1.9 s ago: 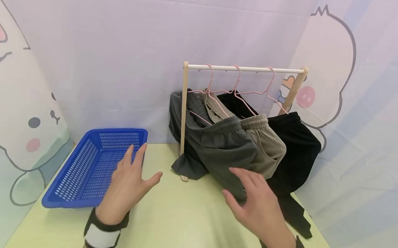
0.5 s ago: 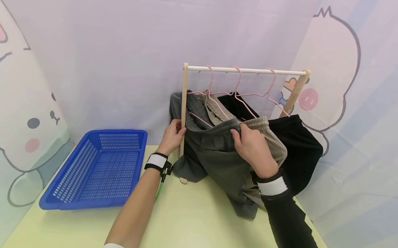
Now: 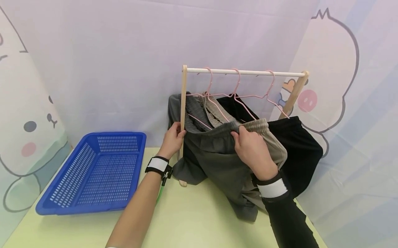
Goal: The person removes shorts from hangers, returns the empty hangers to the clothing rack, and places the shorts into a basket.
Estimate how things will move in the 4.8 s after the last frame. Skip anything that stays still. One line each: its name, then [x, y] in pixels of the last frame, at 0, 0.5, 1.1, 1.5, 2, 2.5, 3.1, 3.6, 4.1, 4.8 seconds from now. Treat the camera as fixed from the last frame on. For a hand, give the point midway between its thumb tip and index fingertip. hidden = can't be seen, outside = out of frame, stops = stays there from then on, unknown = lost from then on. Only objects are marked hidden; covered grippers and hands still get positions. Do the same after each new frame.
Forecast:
dark gray shorts: [213, 154] [214, 154] [222, 152] [231, 155] [242, 167] [255, 182] [251, 193] [246, 199] [235, 197] [213, 206]
pink wire hanger: [208, 107] [208, 107] [222, 100] [236, 104] [257, 113] [268, 131] [261, 146] [252, 153] [237, 152] [215, 157]
left hand: [187, 127] [187, 127] [187, 127] [188, 128] [188, 128] [189, 128] [188, 128] [176, 130] [185, 145] [160, 160]
right hand: [238, 137] [242, 134] [261, 131] [281, 139] [306, 156] [325, 170] [320, 173] [311, 178] [295, 172] [274, 171]

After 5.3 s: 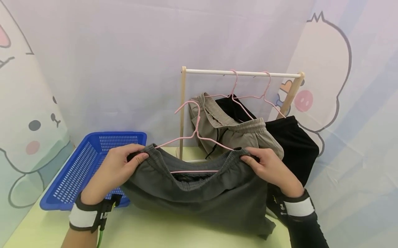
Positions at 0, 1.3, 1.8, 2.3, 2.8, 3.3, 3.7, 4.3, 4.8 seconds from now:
dark gray shorts: [199, 196] [192, 191] [192, 194] [190, 192] [192, 192] [190, 192] [188, 189] stops
pink wire hanger: [197, 149] [184, 152] [184, 154] [183, 155] [184, 151] stops
left hand: [152, 153] [175, 145] [174, 147] [173, 148] [172, 146] [174, 148] stops
right hand: [246, 160] [231, 154] [237, 161] [258, 171] [255, 187] [246, 196] [265, 173] [223, 149] [222, 154]

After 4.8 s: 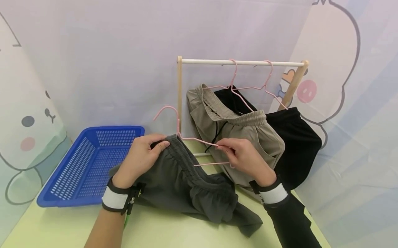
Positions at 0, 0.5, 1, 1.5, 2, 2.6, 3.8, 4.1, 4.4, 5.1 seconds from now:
dark gray shorts: [183, 186] [184, 192] [184, 194] [186, 194] [186, 193] [191, 204] stops
pink wire hanger: [183, 147] [199, 144] [237, 141] [253, 145] [267, 139] [267, 130] [236, 100] [223, 93] [211, 93] [202, 101]
left hand: [173, 141] [170, 143] [168, 146] [166, 149] [169, 154] [179, 163] [185, 107] stops
right hand: [220, 149] [240, 146] [280, 148] [297, 155] [314, 152] [312, 148] [280, 117] [262, 109] [245, 106] [234, 117]

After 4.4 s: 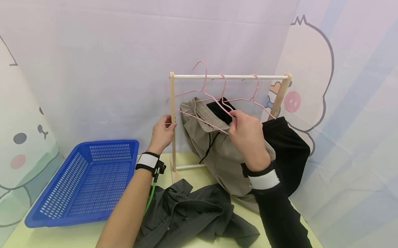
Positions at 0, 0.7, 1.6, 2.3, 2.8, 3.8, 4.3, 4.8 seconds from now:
dark gray shorts: [190, 214] [190, 214] [190, 214] [190, 214] [164, 212] [167, 212] [171, 208] [167, 197]
pink wire hanger: [203, 104] [195, 112] [195, 111] [192, 113] stops
left hand: [178, 120] [178, 120] [175, 121] [152, 163] [67, 165] [62, 175] [51, 182] [51, 183]
right hand: [235, 116] [226, 126] [229, 127] [205, 156] [174, 191] [158, 214] [176, 211] [193, 191]

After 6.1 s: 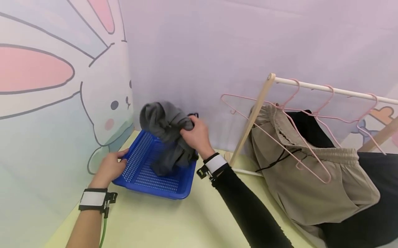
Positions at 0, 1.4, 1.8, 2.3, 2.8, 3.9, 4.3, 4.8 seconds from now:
dark gray shorts: [169, 136] [160, 157] [162, 158] [171, 166] [183, 170] stops
left hand: [130, 154] [131, 153] [132, 153] [137, 154] [180, 153] [253, 130] [251, 131] [250, 132]
right hand: [185, 125] [153, 172] [159, 168] [188, 176] [223, 198] [259, 215] [262, 217] [280, 213]

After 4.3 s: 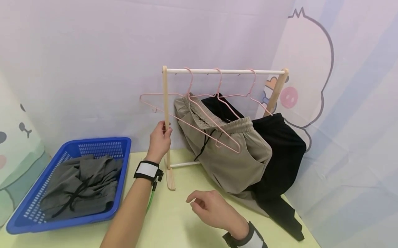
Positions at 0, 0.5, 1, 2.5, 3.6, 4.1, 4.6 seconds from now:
beige shorts: [226, 149] [226, 149] [226, 149] [245, 150] [250, 177] [251, 188] [249, 199]
pink wire hanger: [218, 105] [218, 105] [218, 105] [241, 103] [256, 138] [249, 160] [249, 172]
right hand: [192, 203] [203, 194] [254, 124] [281, 132] [298, 170] [295, 189] [299, 203]

